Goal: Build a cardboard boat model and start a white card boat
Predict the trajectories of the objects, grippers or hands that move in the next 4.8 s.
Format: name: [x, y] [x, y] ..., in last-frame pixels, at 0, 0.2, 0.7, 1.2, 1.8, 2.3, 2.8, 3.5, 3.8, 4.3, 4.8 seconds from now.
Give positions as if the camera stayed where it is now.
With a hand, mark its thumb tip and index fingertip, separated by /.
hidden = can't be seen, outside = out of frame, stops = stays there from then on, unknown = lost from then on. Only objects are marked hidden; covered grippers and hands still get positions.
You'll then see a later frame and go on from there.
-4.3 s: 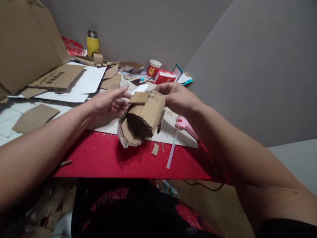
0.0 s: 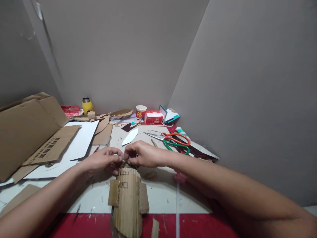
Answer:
brown cardboard boat model: [128, 200] [129, 192] [126, 183] [127, 182] [123, 187] [118, 191] [117, 188] [121, 193] [124, 194] stops
pink hot glue gun: [180, 178] [180, 178] [180, 178] [180, 178] [181, 174] [181, 171] [172, 165] [155, 155] [150, 161] stops
left hand: [126, 160]/[124, 161] [123, 165]/[121, 164] [122, 168]/[117, 169] [124, 162]/[119, 169] [125, 162]/[120, 169] [120, 156]/[116, 159] [118, 157]/[116, 160] [123, 177]/[120, 175] [122, 182]/[119, 178] [120, 180]/[116, 179] [120, 181]/[116, 179]
right hand: [132, 162]/[128, 162] [131, 160]/[127, 159] [126, 162]/[127, 158] [128, 165]/[131, 170] [135, 157]/[135, 160] [192, 182]/[189, 179] unknown

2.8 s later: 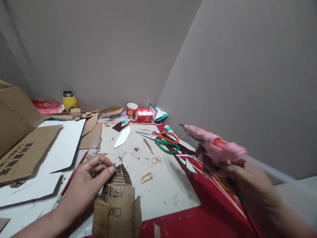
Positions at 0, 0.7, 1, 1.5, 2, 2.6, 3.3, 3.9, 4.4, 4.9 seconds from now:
brown cardboard boat model: [118, 206] [127, 214] [131, 214] [130, 214] [130, 215] [129, 215] [128, 213] [125, 203] [126, 203] [121, 203]
pink hot glue gun: [169, 166] [156, 160] [151, 166] [147, 166] [148, 167] [150, 164] [159, 157] [150, 161] [148, 157] [148, 157]
left hand: [116, 167]/[113, 170] [126, 193]/[122, 190] [126, 200]/[121, 194] [124, 198]/[117, 195] [124, 200]/[116, 195] [124, 200]/[115, 196] [122, 198]/[115, 193] [122, 178]/[116, 183] [118, 169]/[116, 173] [107, 164]/[110, 151]

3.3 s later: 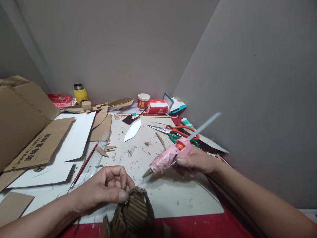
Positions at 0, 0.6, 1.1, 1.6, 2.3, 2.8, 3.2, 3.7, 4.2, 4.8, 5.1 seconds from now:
brown cardboard boat model: [133, 214] [130, 201] [132, 200] [127, 199] [126, 199] [126, 200] [127, 199] [125, 197] [125, 197] [125, 197] [127, 193]
pink hot glue gun: [171, 155] [161, 159] [159, 155] stops
left hand: [127, 197]/[121, 189] [129, 175]/[122, 178] [125, 165]/[123, 168] [114, 158]/[118, 145] [101, 155]/[105, 131] [103, 147]/[104, 143] [107, 152]/[110, 141] [106, 142]/[111, 132] [102, 145]/[112, 134] [112, 151]/[112, 142] [125, 167]/[125, 175]
right hand: [174, 161]/[175, 171] [161, 167]/[159, 165] [139, 181]/[153, 187] [136, 178]/[146, 185] [136, 178]/[145, 185] [135, 177]/[145, 184] [135, 177]/[145, 181] [128, 149]/[129, 151] [119, 147]/[123, 157] [146, 151]/[141, 143] [144, 167]/[145, 174]

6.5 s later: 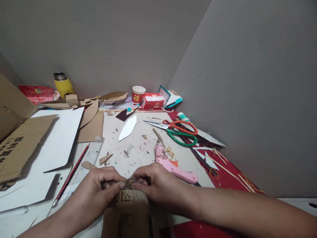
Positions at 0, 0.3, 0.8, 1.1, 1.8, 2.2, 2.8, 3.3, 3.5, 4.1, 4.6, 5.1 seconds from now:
brown cardboard boat model: [127, 212] [124, 213] [121, 213] [119, 213] [118, 214] [118, 215] [114, 220] [118, 216] [119, 215] [122, 213] [123, 209] [126, 209]
left hand: [126, 181]/[129, 194] [124, 178]/[126, 188] [119, 173]/[117, 182] [119, 174]/[120, 185] [119, 174]/[120, 186] [119, 175]/[119, 188] [120, 177]/[119, 188] [121, 178]/[120, 189] [120, 174]/[116, 189] [122, 181]/[121, 189] [119, 180]/[122, 190] [120, 178]/[118, 186]
right hand: [132, 186]/[136, 195] [131, 182]/[131, 189] [128, 178]/[126, 183] [128, 178]/[125, 184] [128, 178]/[122, 143] [129, 179]/[120, 146] [129, 183]/[117, 152] [131, 180]/[123, 145] [141, 165]/[132, 139] [133, 184]/[139, 183] [133, 187]/[141, 198] [129, 186]/[138, 196]

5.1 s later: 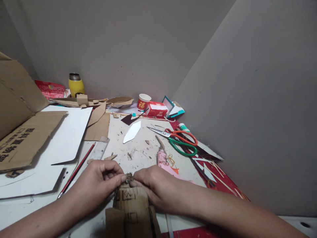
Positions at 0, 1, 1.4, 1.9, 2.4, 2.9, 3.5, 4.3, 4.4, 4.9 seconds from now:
brown cardboard boat model: [132, 206] [152, 208] [138, 191] [142, 213] [155, 219] [156, 224] [155, 212] [154, 205] [155, 207] [161, 232]
left hand: [126, 176]/[124, 185] [118, 182]/[116, 189] [101, 191]/[102, 199] [107, 233]/outside outside outside outside outside outside outside
right hand: [134, 185]/[142, 196] [129, 168]/[143, 175] [195, 184]/[200, 201] outside outside outside outside outside/[125, 230] outside/[126, 230] outside

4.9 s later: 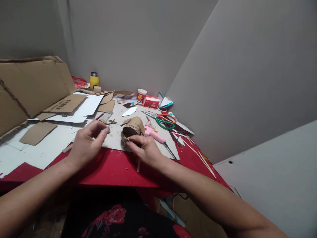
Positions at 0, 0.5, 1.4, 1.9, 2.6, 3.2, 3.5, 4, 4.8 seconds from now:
brown cardboard boat model: [133, 132] [131, 131] [131, 130] [130, 129] [125, 125] [127, 127] [119, 122] [116, 116] [120, 140]
left hand: [109, 131]/[109, 131] [128, 143]/[128, 148] [86, 123]/[87, 118] [127, 139]/[131, 123] [125, 140]/[132, 122] [123, 138]/[129, 120] [116, 133]/[117, 124] [105, 141]/[110, 133] [85, 154]/[92, 154]
right hand: [128, 144]/[124, 146] [131, 149]/[125, 151] [140, 130]/[139, 133] [135, 133]/[134, 136] [132, 136]/[132, 137] [137, 130]/[134, 120] [153, 122]/[147, 119] [146, 121]/[144, 123] [146, 124]/[135, 124]

